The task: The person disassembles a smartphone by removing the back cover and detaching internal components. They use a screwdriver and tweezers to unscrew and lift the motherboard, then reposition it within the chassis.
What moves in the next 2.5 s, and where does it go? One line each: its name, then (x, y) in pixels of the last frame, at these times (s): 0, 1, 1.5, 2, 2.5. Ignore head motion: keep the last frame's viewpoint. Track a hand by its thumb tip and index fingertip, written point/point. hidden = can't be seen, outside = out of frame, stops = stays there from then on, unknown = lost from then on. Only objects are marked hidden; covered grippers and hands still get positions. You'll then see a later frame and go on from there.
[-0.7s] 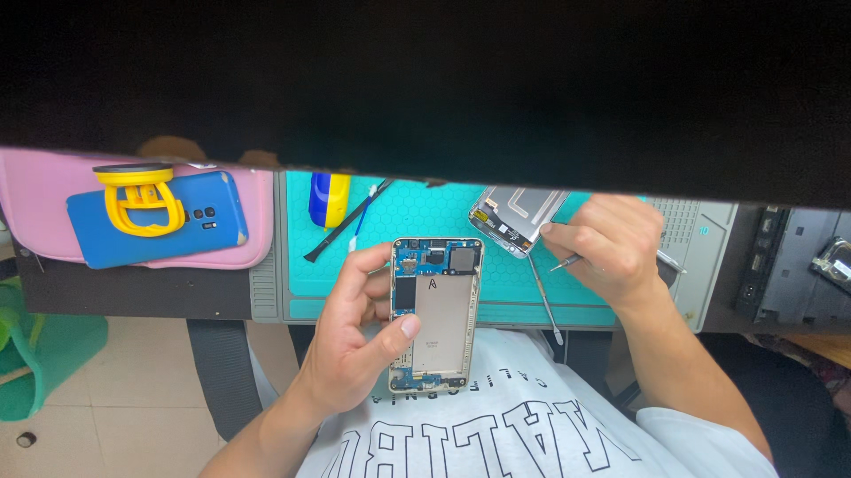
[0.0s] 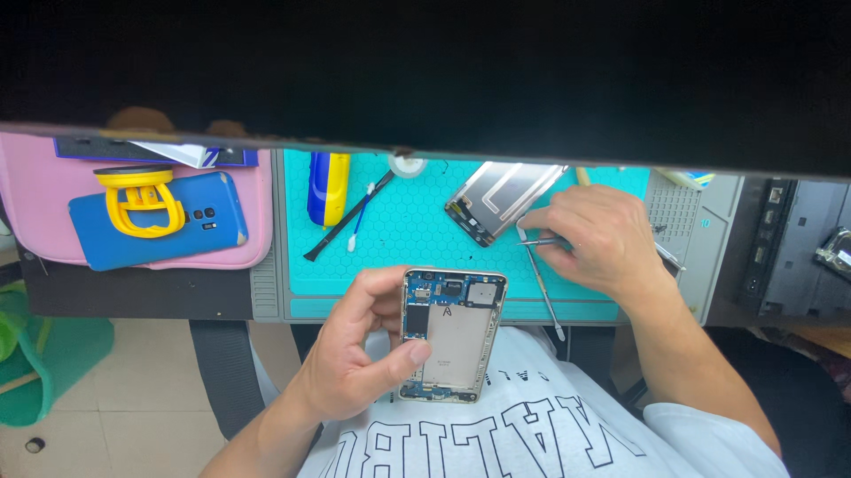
small precision screwdriver: (548, 242) (543, 279) (532, 272) (517, 286) (508, 303)
left hand: (422, 348)/(421, 280) (435, 349)/(430, 299) (432, 340)/(419, 308) (433, 320)/(412, 316) (416, 307)/(458, 293)
right hand: (555, 226)/(531, 227) (499, 294)/(503, 287) (490, 287)/(492, 283) (462, 306)/(482, 245) (462, 293)/(469, 257)

